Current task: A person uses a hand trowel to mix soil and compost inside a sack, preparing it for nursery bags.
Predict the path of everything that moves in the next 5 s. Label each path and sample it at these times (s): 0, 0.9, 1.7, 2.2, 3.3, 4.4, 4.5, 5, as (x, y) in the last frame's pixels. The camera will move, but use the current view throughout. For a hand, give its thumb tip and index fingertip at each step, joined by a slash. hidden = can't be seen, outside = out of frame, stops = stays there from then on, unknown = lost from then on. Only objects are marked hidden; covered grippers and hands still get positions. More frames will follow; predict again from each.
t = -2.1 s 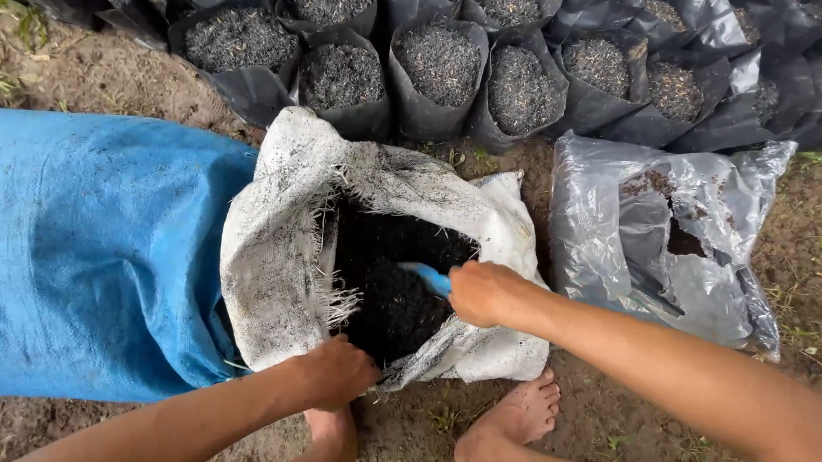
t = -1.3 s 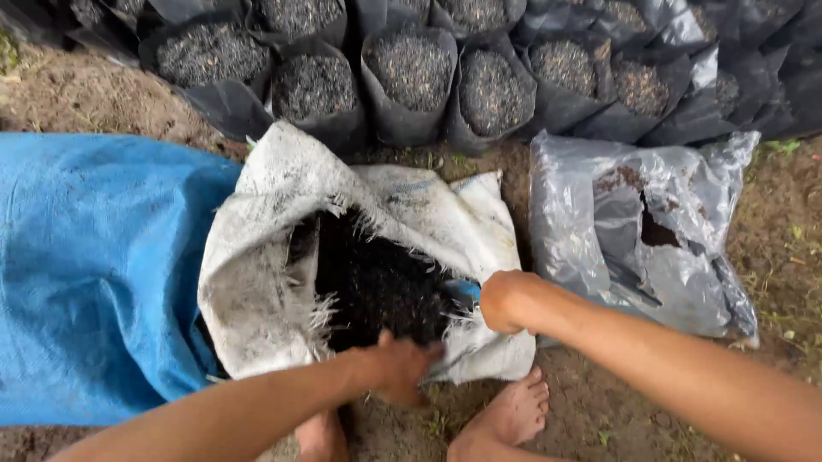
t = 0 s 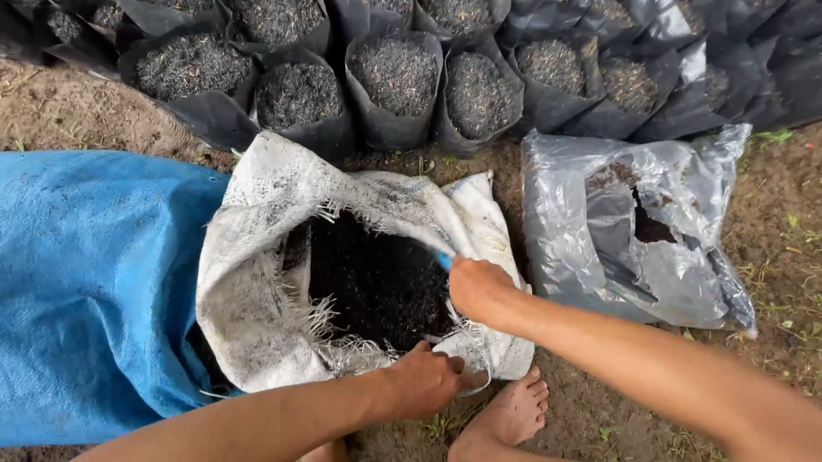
blue hand trowel: (443, 261) (383, 232) (372, 206) (414, 193) (390, 258) (228, 288) (222, 265) (228, 277)
white woven sack of soil: (360, 276) (372, 270) (372, 267) (377, 270) (381, 285) stops
left hand: (441, 390)/(486, 377) (323, 148)/(325, 150) (345, 146)/(354, 145) (353, 141)/(359, 137) (308, 308)/(266, 250) (73, 307)/(64, 256) (83, 315)/(77, 262) (91, 332)/(76, 264)
right hand: (469, 280)/(465, 273) (409, 247)/(416, 249) (400, 217)/(402, 217) (436, 210)/(441, 211) (402, 275)/(422, 268) (256, 299)/(276, 292) (253, 285)/(268, 274) (251, 295)/(269, 288)

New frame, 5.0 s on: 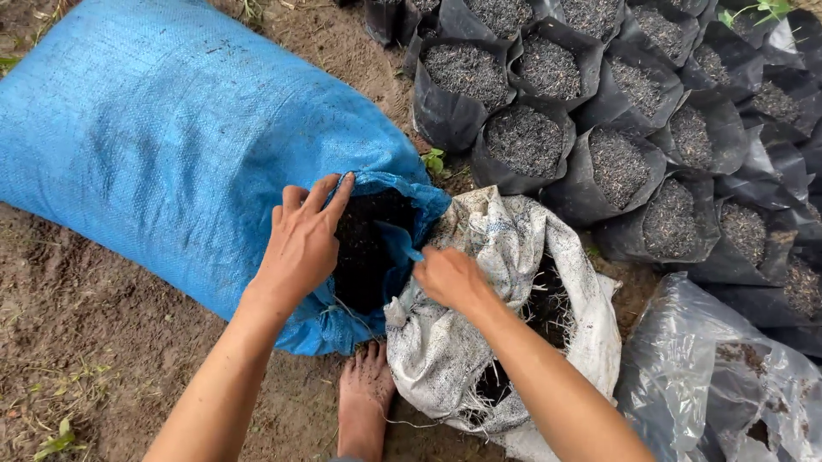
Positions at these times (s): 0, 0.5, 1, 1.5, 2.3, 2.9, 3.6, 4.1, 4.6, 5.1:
blue hand trowel: (403, 246) (382, 250) (372, 242) (422, 257) (559, 295) (638, 359) (564, 352) (568, 365) (567, 334) (562, 302)
white woven sack of soil: (501, 321) (501, 321) (501, 321) (501, 321) (501, 321) (513, 335) (502, 319) (483, 317) (493, 307) (504, 305)
left hand: (316, 235)/(348, 179) (316, 243)/(348, 183) (324, 240)/(354, 182) (328, 225)/(345, 172) (429, 272)/(425, 270) (451, 289)/(465, 270) (403, 248)/(443, 196) (470, 270)/(481, 263) (527, 214)/(541, 213) (518, 202)/(549, 209)
right hand: (417, 273)/(425, 274) (394, 267)/(398, 286) (380, 256)/(385, 280) (446, 274)/(447, 290) (595, 317)/(603, 340) (679, 388)/(671, 412) (605, 377)/(606, 397) (608, 390)/(608, 411) (601, 363)/(597, 384) (586, 322)/(582, 342)

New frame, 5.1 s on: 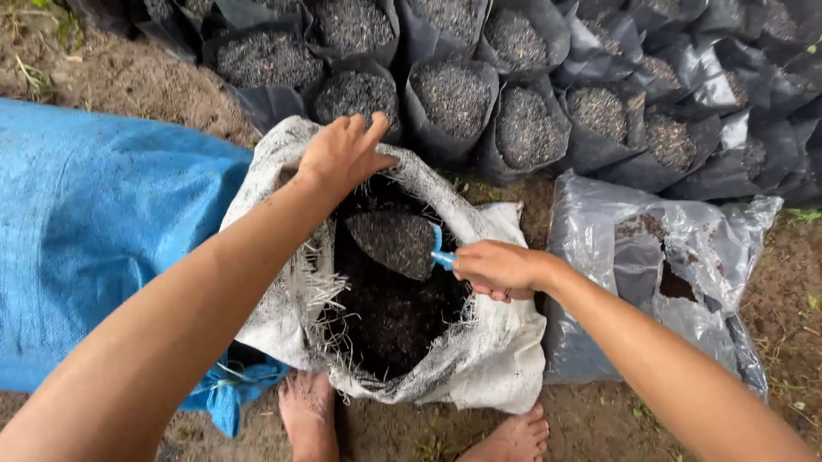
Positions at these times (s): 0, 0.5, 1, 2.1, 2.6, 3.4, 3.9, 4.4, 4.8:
blue hand trowel: (426, 250) (482, 291) (483, 314) (495, 271) (477, 296) (487, 331) (767, 275) (727, 298) (734, 278)
white woven sack of soil: (392, 272) (380, 278) (391, 274) (388, 272) (387, 272) (397, 275) (402, 276) (475, 258) (475, 258)
left hand: (342, 171)/(379, 166) (407, 219)/(405, 218) (481, 219)/(520, 221) (471, 370)/(456, 310) (540, 446)/(533, 392) (535, 423)/(537, 413) (465, 373)/(465, 361) (644, 293)/(696, 281) (637, 305)/(673, 268)
right hand: (451, 261)/(460, 280) (521, 306)/(524, 323) (509, 342)/(518, 358) (524, 296)/(514, 305) (496, 316)/(490, 339) (517, 354)/(522, 379) (784, 332)/(773, 359) (748, 324)/(750, 325) (760, 309)/(764, 306)

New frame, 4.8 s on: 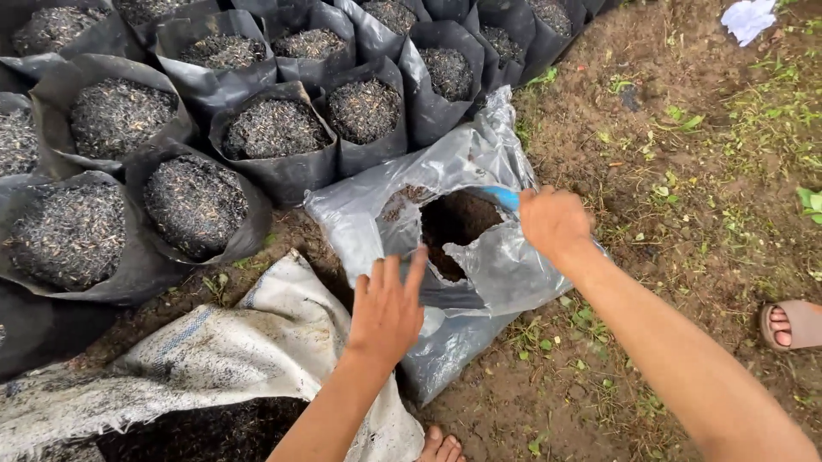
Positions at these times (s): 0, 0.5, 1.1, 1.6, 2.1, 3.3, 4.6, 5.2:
blue hand trowel: (502, 198) (483, 218) (462, 230) (465, 235) (458, 243) (454, 240) (407, 253) outside
white woven sack of soil: (218, 398) (218, 398) (218, 398) (218, 398) (218, 398) (218, 398) (218, 398) (254, 396)
left hand: (418, 307)/(421, 251) (403, 307)/(393, 266) (409, 328)/(399, 267) (393, 323)/(399, 266) (388, 315)/(407, 258) (393, 329)/(403, 266) outside outside
right hand: (536, 214)/(540, 206) (519, 228)/(530, 228) (482, 241)/(499, 243) (490, 250)/(501, 261) (481, 256)/(491, 268) (471, 253)/(481, 259) (447, 257)/(490, 276) outside

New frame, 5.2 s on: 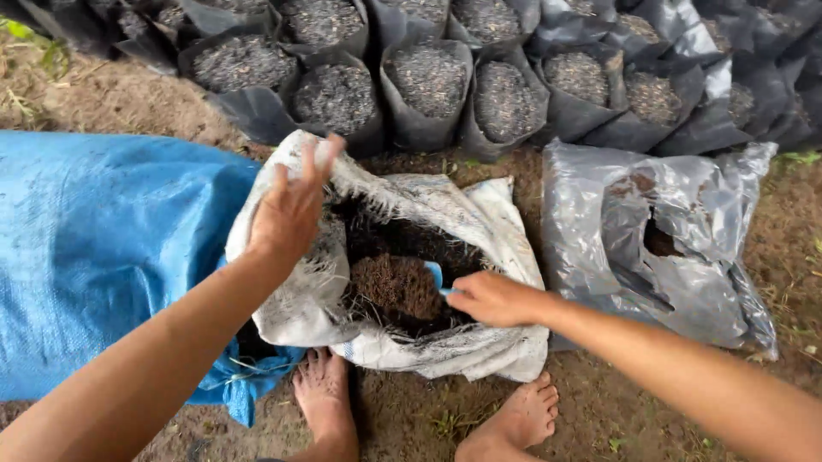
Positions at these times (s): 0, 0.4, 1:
blue hand trowel: (421, 285) (425, 272) (420, 268)
left hand: (315, 216)/(313, 178) (287, 273)/(293, 276) (285, 278)/(294, 273)
right hand: (449, 298)/(470, 316) (452, 287)/(462, 303) (448, 283)/(465, 297)

